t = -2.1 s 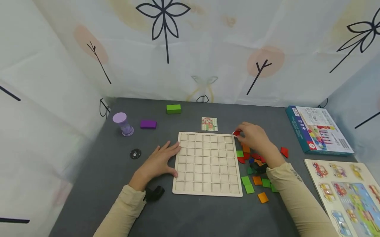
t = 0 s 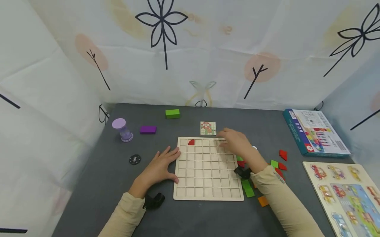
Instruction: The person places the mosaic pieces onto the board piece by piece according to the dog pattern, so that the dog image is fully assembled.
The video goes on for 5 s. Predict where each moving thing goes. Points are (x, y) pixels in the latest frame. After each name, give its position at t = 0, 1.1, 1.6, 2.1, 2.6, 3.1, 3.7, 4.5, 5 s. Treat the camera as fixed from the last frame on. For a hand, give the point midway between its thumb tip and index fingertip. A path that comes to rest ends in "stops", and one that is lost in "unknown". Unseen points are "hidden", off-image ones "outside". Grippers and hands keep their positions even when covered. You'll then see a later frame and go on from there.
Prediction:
orange square piece: hidden (237, 142) (199, 141) stops
red quarter-circle piece: (254, 159) (254, 159) (254, 159) (254, 159) (254, 159) (254, 160) (253, 159) (254, 156) (239, 146)
right hand: (214, 143) (231, 144) (196, 142) (200, 141) (247, 150) (253, 160) (250, 160) (249, 158) (233, 150)

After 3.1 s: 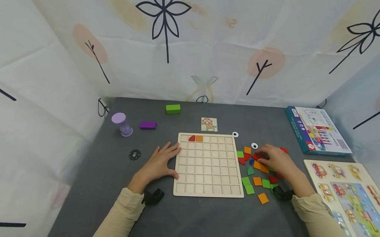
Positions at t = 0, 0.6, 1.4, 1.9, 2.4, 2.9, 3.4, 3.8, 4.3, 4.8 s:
red quarter-circle piece: (255, 157) (254, 156) (255, 154) (240, 143) (207, 137) stops
right hand: (254, 158) (251, 157) (250, 156) (234, 147) (201, 140) (209, 137) (242, 151) (243, 158) (247, 160) (248, 160)

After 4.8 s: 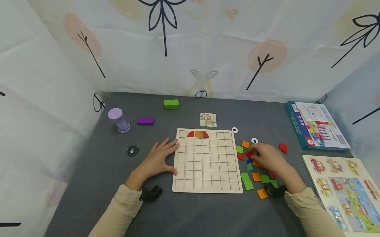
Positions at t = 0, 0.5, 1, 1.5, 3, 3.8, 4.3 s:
red quarter-circle piece: (249, 155) (251, 155) (250, 153) (224, 143) (182, 141) stops
green square piece: (239, 149) (239, 149) (239, 149) hidden hidden (232, 143) (184, 148)
right hand: (247, 156) (248, 153) (247, 153) (221, 145) (229, 147) (229, 145) (181, 149)

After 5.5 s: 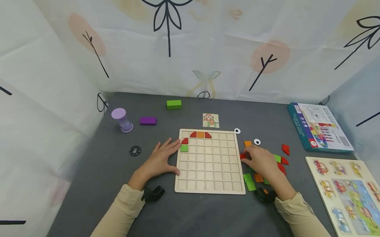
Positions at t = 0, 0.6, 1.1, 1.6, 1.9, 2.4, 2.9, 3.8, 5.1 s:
red quarter-circle piece: (243, 156) (248, 156) (210, 151) (184, 156) stops
round white eye piece: (237, 131) (237, 131) (237, 131) (237, 131) (237, 131) (237, 131) (237, 131) (199, 140) (193, 141)
right hand: (240, 160) (243, 158) (207, 154) (181, 157) (180, 156) (211, 146) (237, 133) (195, 142) (231, 141)

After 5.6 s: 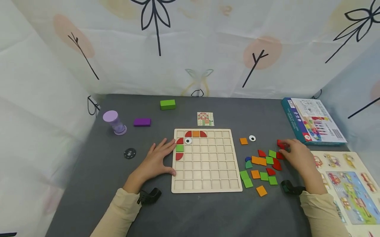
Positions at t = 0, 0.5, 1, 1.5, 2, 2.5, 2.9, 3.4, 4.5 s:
red triangle piece: (281, 146) (282, 146) (263, 141) (197, 141) stops
round white eye piece: (252, 138) (252, 138) (252, 138) (252, 138) (252, 138) (252, 138) (252, 138) (235, 134) (204, 141)
right hand: (277, 148) (279, 149) (259, 144) (195, 142) (192, 143) (228, 137) (250, 139) (233, 137) (202, 142)

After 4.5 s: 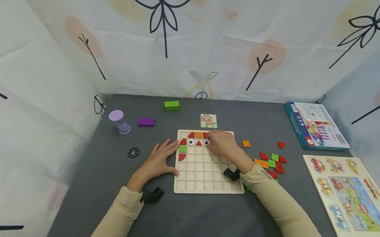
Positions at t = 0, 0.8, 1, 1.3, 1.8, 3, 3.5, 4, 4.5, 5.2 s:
red quarter-circle piece: (264, 156) (264, 156) (263, 155) (263, 154) (253, 151) (191, 149) stops
right hand: (205, 143) (257, 149) (261, 156) (260, 157) (249, 152) (189, 151) (193, 149) (252, 151) (277, 165) (272, 168)

